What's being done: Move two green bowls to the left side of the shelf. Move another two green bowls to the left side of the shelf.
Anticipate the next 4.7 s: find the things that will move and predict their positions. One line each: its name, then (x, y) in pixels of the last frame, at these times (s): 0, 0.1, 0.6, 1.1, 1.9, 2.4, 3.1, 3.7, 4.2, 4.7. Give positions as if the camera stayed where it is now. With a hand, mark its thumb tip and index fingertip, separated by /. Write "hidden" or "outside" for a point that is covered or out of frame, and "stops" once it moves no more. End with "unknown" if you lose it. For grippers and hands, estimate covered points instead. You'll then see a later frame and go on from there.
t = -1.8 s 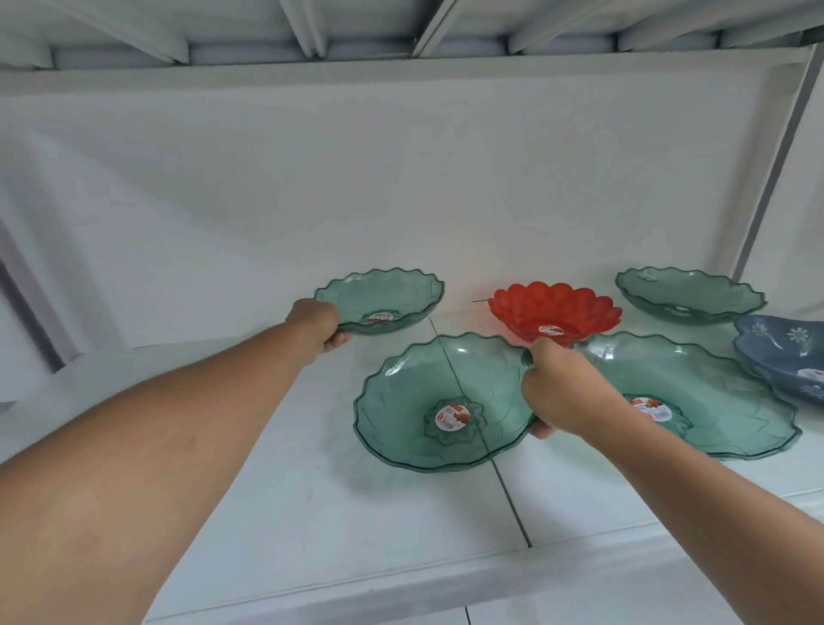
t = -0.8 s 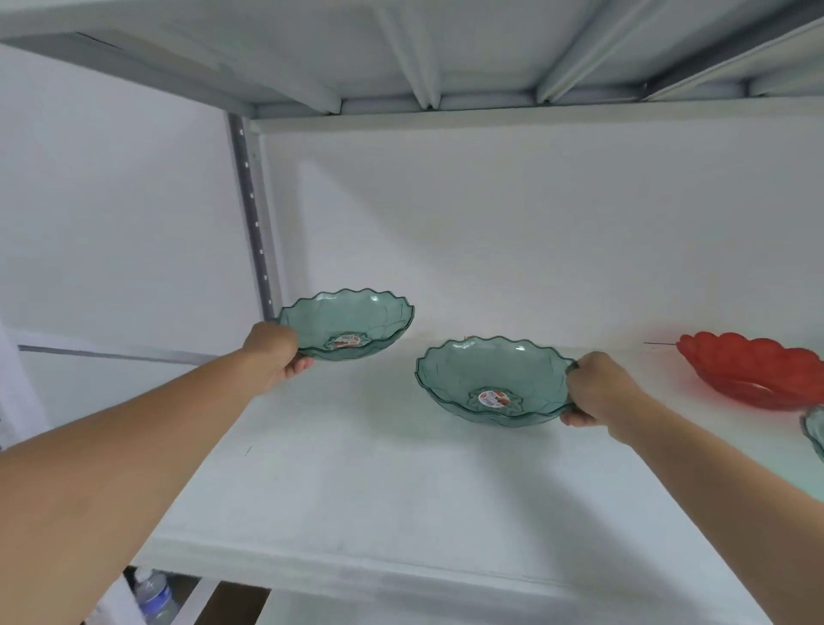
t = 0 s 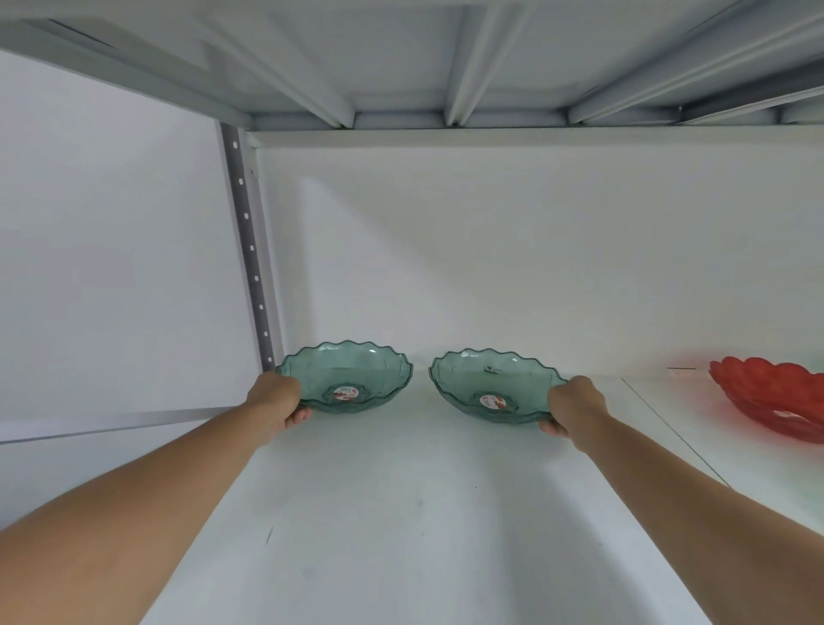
left hand: (288, 392)/(302, 397) (288, 392)/(302, 396) (294, 374)/(273, 384) (456, 352)/(451, 328) (806, 418)/(764, 394) outside outside outside outside (793, 370)/(764, 374)
right hand: (566, 403)/(556, 400) (565, 403)/(553, 399) (558, 377)/(570, 383) (592, 389)/(612, 380) outside outside outside outside outside outside

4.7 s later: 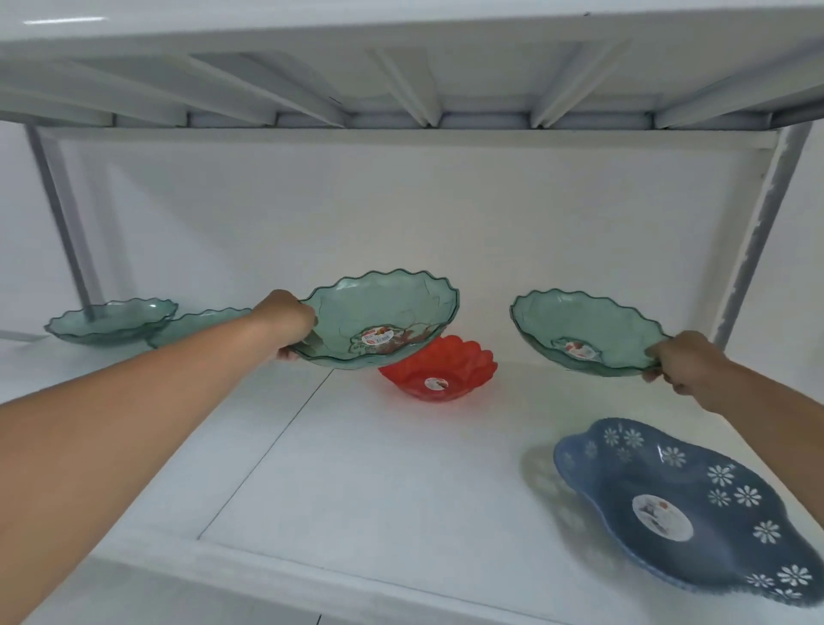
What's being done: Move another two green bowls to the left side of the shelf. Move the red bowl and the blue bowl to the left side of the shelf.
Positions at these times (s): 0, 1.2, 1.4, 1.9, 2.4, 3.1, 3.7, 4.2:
green scalloped bowl: (373, 318) (24, 364) (23, 328) (84, 293) (124, 318) (136, 319) stops
green scalloped bowl: (590, 334) (292, 340) (283, 327) (262, 326) (250, 335) (240, 327) stops
left hand: (308, 321)/(308, 326) outside outside (33, 296)/(47, 303) (71, 306)/(72, 303) (103, 266)/(126, 261) (176, 308)/(202, 303) (318, 350)/(343, 342)
right hand: (661, 365)/(655, 376) (299, 354)/(290, 362) (287, 339)/(284, 343) (259, 337)/(253, 340) (253, 339)/(248, 339) (203, 296)/(228, 301) (219, 328)/(257, 327) (381, 400)/(415, 401)

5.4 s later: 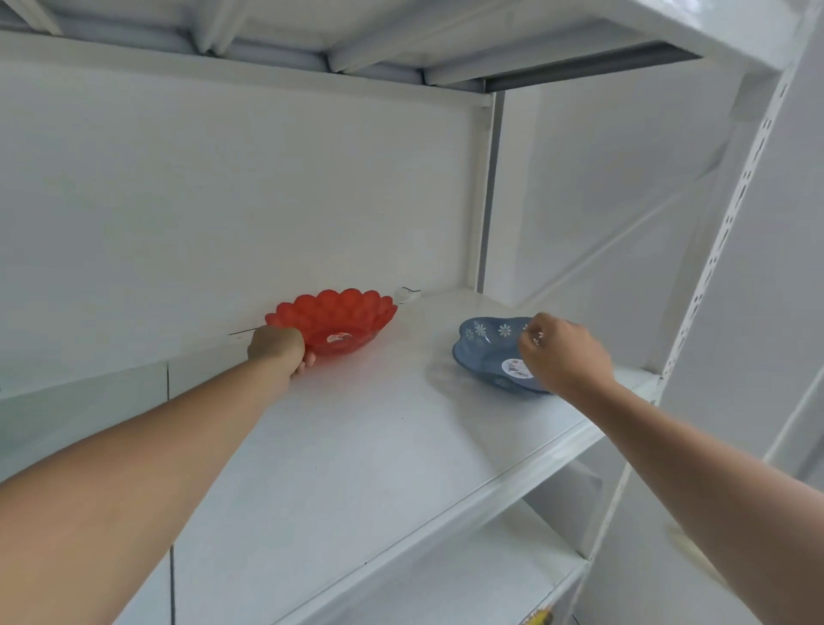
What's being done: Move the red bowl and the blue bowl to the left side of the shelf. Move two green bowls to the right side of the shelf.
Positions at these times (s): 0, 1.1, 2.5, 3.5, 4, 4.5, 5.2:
red scalloped bowl: (332, 322) (354, 276) outside hidden hidden hidden hidden
blue bowl with white flowers: (507, 354) (502, 324) outside outside stops
left hand: (291, 341)/(306, 348) (302, 301)/(320, 298) unknown
right hand: (535, 333)/(533, 343) (589, 347)/(565, 345) outside outside outside outside outside

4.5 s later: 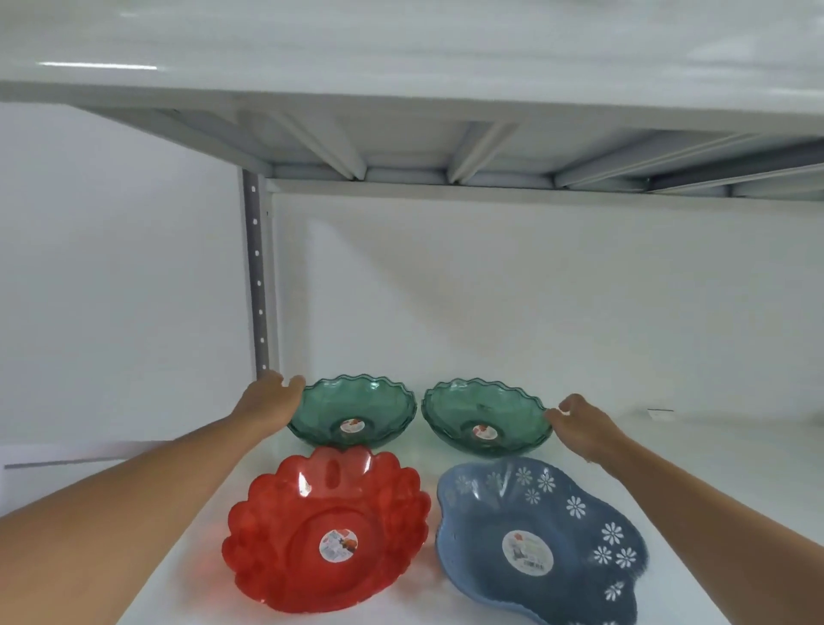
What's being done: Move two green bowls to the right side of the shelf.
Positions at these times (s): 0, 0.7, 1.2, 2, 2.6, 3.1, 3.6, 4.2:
green scalloped bowl: (353, 416) (358, 412) (377, 378) (602, 399) (696, 402) (741, 424) (764, 438) (760, 438)
green scalloped bowl: (487, 423) (485, 420) (508, 402) (734, 441) outside outside outside outside
green scalloped bowl: (353, 408) (358, 405) (377, 371) (602, 391) (695, 394) (739, 416) (761, 430) (757, 428)
green scalloped bowl: (487, 415) (486, 413) (510, 395) (707, 427) outside outside outside outside
left hand: (295, 376)/(282, 393) (305, 418)/(306, 427) (321, 379)/(327, 388) (534, 401)/(547, 410) (633, 406)/(638, 411) (693, 427)/(681, 428) (732, 446)/(706, 440) (761, 399)/(709, 385)
right hand: (551, 411)/(563, 409) (550, 431)/(543, 435) (578, 420)/(567, 423) outside outside outside outside outside

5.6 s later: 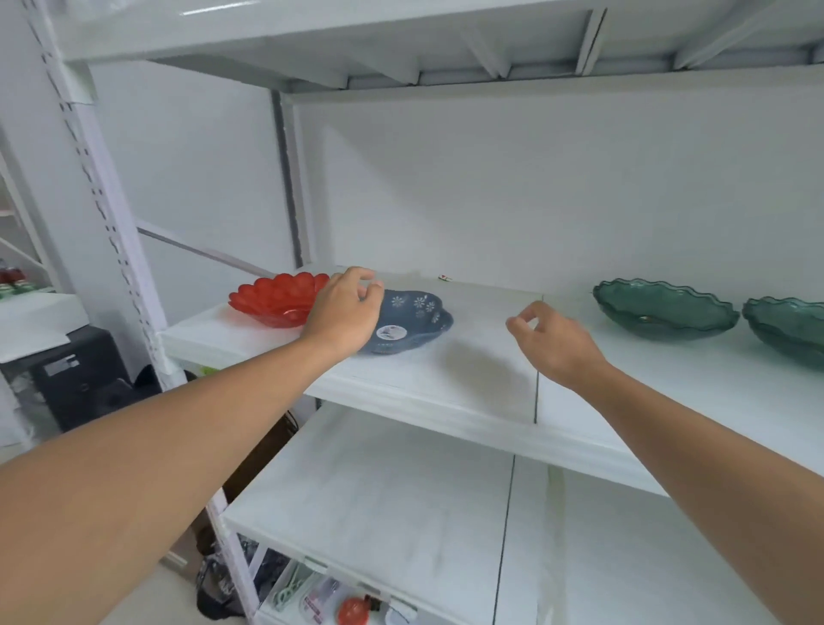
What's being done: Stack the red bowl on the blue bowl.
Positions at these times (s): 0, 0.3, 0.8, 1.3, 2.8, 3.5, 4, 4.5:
red scalloped bowl: (276, 299) (276, 299) (291, 301) (320, 279) (608, 342) (626, 355) outside outside
blue bowl with white flowers: (406, 322) (406, 322) (395, 322) (424, 309) outside outside outside outside
left hand: (374, 282)/(374, 278) (227, 268)/(240, 270) (233, 294)/(220, 308) (269, 273)/(277, 288) (553, 344)/(566, 351) (585, 361)/(599, 367) (795, 347)/(810, 356) outside
right hand: (514, 319)/(518, 324) (427, 316)/(444, 326) (431, 323)/(437, 340) (476, 334)/(460, 332) outside outside outside outside

